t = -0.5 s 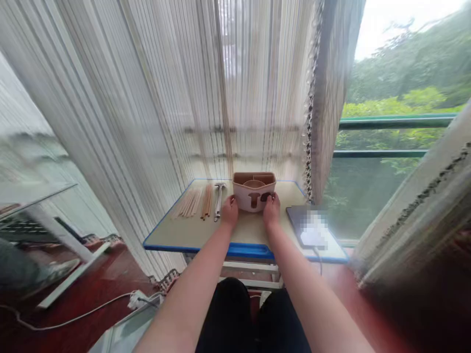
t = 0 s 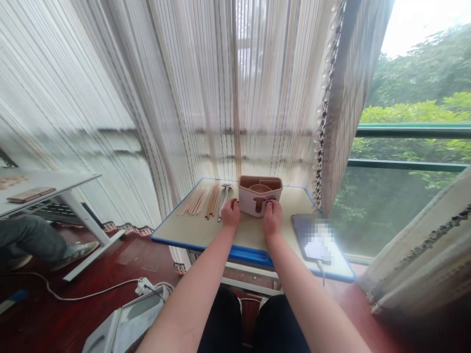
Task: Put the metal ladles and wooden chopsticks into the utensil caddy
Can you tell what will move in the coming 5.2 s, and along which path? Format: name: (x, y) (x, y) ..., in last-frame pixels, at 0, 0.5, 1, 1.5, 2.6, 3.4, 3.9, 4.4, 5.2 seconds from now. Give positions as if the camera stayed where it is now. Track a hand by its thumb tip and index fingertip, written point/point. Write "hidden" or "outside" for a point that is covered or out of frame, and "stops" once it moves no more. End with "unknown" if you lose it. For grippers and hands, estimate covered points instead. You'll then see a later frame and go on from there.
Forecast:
left hand: (235, 201)/(237, 199) (213, 202)/(220, 201) (222, 205)/(227, 208) (220, 205)/(229, 206) (210, 203)/(219, 201) unknown
right hand: (270, 204)/(266, 203) (239, 205)/(233, 205) (250, 210)/(246, 208) (249, 209)/(244, 208) (232, 207)/(230, 206) unknown

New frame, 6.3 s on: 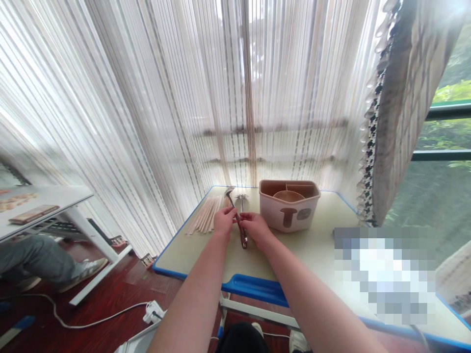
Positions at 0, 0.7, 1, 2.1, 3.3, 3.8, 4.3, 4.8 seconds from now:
slotted metal ladle: (242, 209) (242, 209) (247, 209) (250, 212) (234, 196) (261, 180) (298, 168) (319, 157)
left hand: (238, 207)/(236, 208) (236, 212)/(235, 215) (236, 213)/(236, 217) (235, 211)/(234, 213) (237, 198)/(237, 200) (262, 184)/(262, 183) (315, 173)/(308, 172) (337, 158)/(330, 156)
right hand: (240, 223)/(238, 214) (239, 223)/(237, 218) (245, 219)/(243, 216) (255, 222)/(253, 224) (244, 222)/(241, 223) (257, 216)/(251, 209) (296, 210)/(290, 204) (310, 185)/(308, 183)

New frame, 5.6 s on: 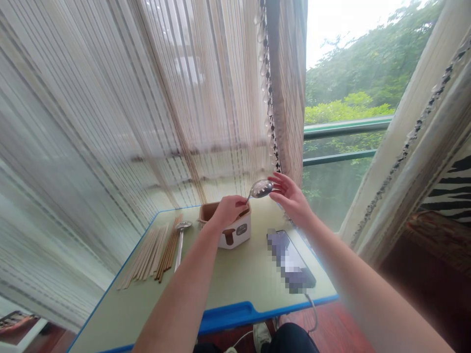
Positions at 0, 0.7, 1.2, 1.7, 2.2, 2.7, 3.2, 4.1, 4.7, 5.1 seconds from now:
slotted metal ladle: (195, 235) (195, 235) (195, 235) (195, 235) (197, 245) (200, 243) (197, 239) (191, 226) (214, 200) (241, 177)
left hand: (249, 206)/(250, 207) (250, 211)/(252, 212) (250, 210)/(251, 211) (183, 217)/(182, 210) (192, 234)/(194, 231) (202, 237)/(200, 240) (197, 235)/(199, 236) (190, 228)/(192, 224) (213, 215)/(216, 208) (243, 185)/(244, 181)
right hand: (271, 193)/(273, 174) (272, 201)/(273, 189) (271, 200)/(274, 188) (214, 244)/(208, 239) (199, 261)/(199, 255) (200, 263)/(199, 258) (199, 261)/(199, 256) (194, 261)/(195, 256) (210, 248)/(208, 240) (234, 228)/(232, 218)

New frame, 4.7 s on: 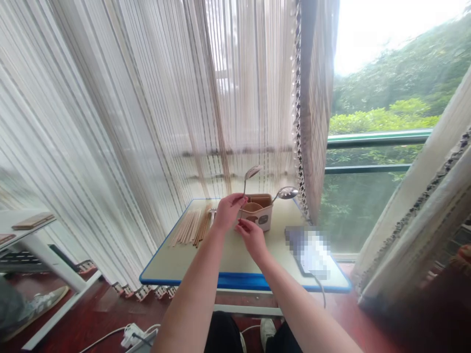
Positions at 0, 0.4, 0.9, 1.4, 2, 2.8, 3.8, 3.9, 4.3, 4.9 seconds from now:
slotted metal ladle: (244, 190) (269, 174) (274, 174) (273, 170) (282, 177) (282, 174) (279, 193) (278, 193) stops
left hand: (245, 199)/(247, 195) (270, 178)/(271, 177) (273, 179)/(272, 179) (273, 175)/(272, 176) (280, 181)/(281, 181) (281, 179)/(280, 180) (277, 199)/(277, 199) (274, 201)/(274, 200) (279, 201)/(280, 199) (279, 200)/(281, 200)
right hand: (238, 226)/(236, 221) (259, 213)/(257, 206) (293, 195)/(290, 192) (284, 196)/(286, 191) (309, 169)/(307, 156) (308, 156)/(298, 151) (294, 185)/(292, 179) (293, 187)/(290, 180) (289, 190)/(287, 186) (289, 197)/(292, 187)

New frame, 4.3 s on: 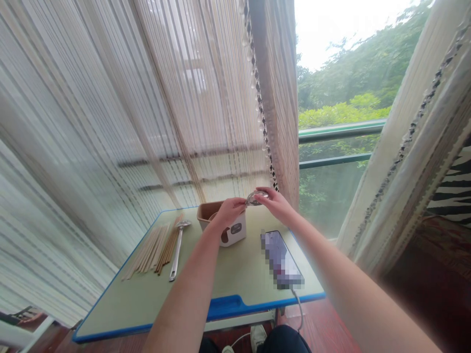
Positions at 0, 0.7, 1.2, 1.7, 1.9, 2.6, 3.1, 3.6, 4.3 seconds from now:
metal ladle: (177, 250) (177, 250) (177, 250) (177, 250) (177, 250) (176, 241) (179, 241) (175, 238) (171, 235)
left hand: (249, 207)/(250, 204) (249, 206)/(251, 205) (230, 209)/(228, 201) (145, 252)/(156, 248) (154, 256)/(158, 251) (172, 263)/(179, 252) (176, 262)/(182, 254) (174, 260)/(177, 252) (171, 258)/(175, 251)
right hand: (256, 195)/(256, 189) (257, 202)/(262, 190) (262, 198)/(272, 186) (187, 240)/(186, 235) (186, 241)/(184, 239) (182, 238)/(185, 232) (179, 239)/(180, 236) (176, 235)/(177, 231) (171, 233)/(171, 229)

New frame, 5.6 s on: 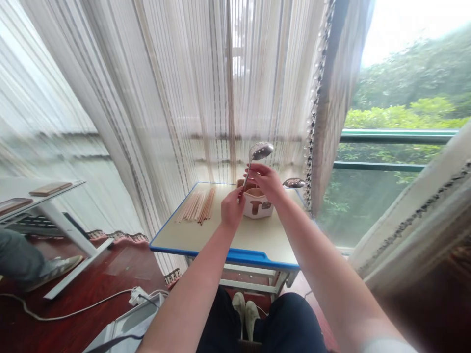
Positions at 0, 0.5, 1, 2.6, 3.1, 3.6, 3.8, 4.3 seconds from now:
metal ladle: (247, 176) (287, 168) (287, 172) (284, 185) stops
left hand: (243, 194)/(244, 187) (278, 178)/(282, 174) (283, 184)/(285, 181) (284, 191)/(284, 190) (284, 191)/(284, 191) (282, 193)/(283, 191) (268, 190)/(268, 184) (202, 205)/(203, 200)
right hand: (248, 170)/(248, 166) (293, 160)/(291, 158) (291, 168)/(289, 167) (299, 186)/(301, 173) (299, 188)/(299, 176) (301, 187)/(301, 175) (307, 180)/(306, 171) (231, 199)/(228, 192)

